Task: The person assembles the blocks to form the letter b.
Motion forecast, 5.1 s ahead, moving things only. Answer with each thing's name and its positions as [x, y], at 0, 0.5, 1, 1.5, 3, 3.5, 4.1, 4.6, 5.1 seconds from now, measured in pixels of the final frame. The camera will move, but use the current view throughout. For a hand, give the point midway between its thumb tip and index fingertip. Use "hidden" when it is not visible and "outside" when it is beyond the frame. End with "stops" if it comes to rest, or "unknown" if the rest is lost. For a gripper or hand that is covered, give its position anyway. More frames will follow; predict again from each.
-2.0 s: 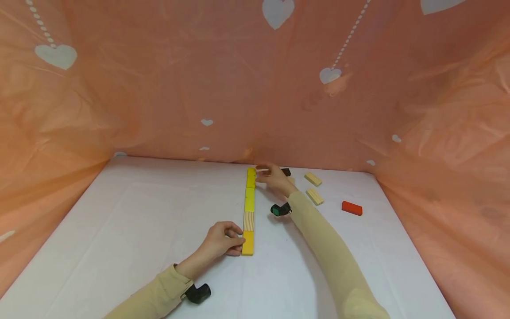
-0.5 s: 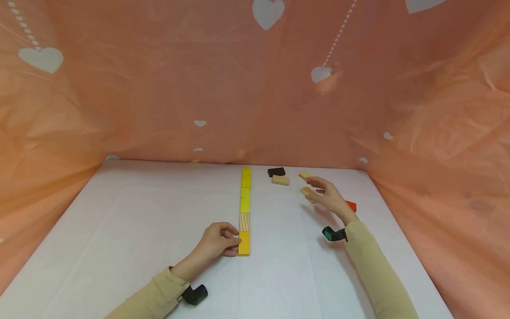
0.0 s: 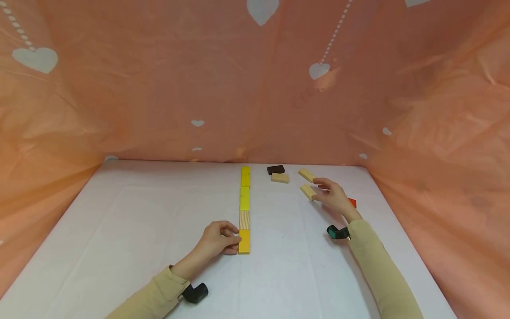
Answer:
plain wooden block: [308, 191] [309, 192] [307, 191] [307, 191] [309, 199] [307, 193] [296, 185] [280, 189] [268, 201]

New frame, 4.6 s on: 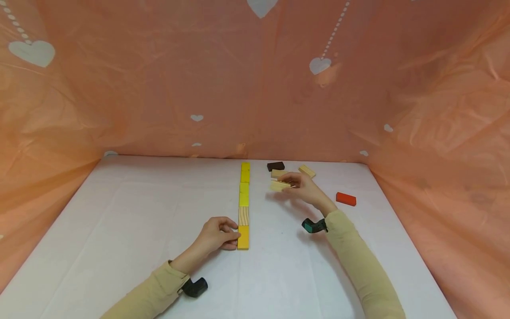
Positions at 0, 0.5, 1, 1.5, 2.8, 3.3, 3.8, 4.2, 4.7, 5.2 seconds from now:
plain wooden block: [280, 186] [267, 198] [265, 202] [263, 201] stops
right hand: [277, 185] [265, 196] [264, 200] [263, 202] [259, 201] [259, 201] [259, 200] [262, 198] [286, 187] [317, 185]

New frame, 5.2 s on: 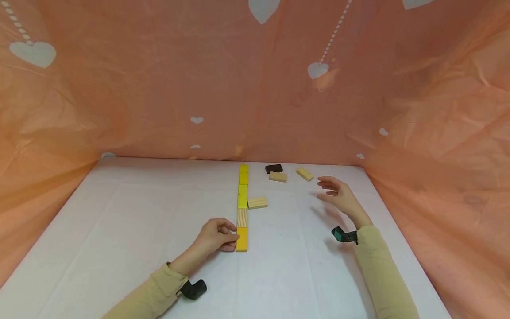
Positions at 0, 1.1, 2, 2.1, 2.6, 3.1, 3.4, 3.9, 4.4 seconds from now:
red block: [343, 201] [343, 201] [344, 200] [344, 200] [344, 198] [333, 195] [324, 194] [308, 195] [293, 200]
right hand: [315, 187] [337, 197] [340, 199] [340, 199] [340, 198] [329, 195] [318, 194] [302, 196] [288, 201]

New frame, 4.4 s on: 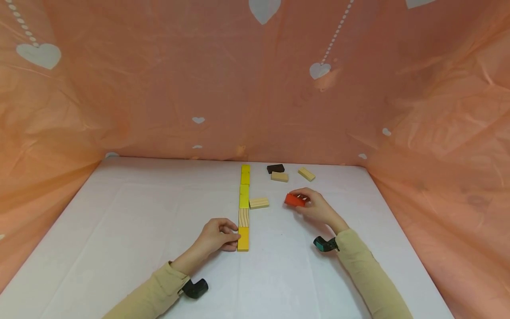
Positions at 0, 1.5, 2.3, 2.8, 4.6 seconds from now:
red block: [295, 200] [280, 203] stops
right hand: [290, 201] [274, 204] [273, 203] [274, 203] [305, 176]

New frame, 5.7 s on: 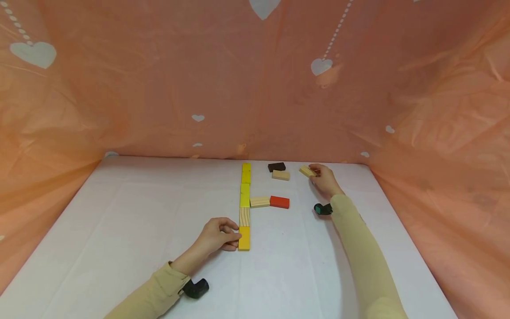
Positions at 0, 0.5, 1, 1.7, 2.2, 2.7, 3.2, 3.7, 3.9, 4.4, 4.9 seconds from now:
plain wooden block: [308, 172] [307, 175] [306, 176] [309, 181] [311, 187] [311, 196] [307, 203] [301, 212] [298, 214] [297, 220] [297, 220]
right hand: [307, 172] [307, 174] [303, 174] [306, 178] [306, 185] [307, 194] [304, 201] [299, 208] [297, 211] [294, 215] [293, 216]

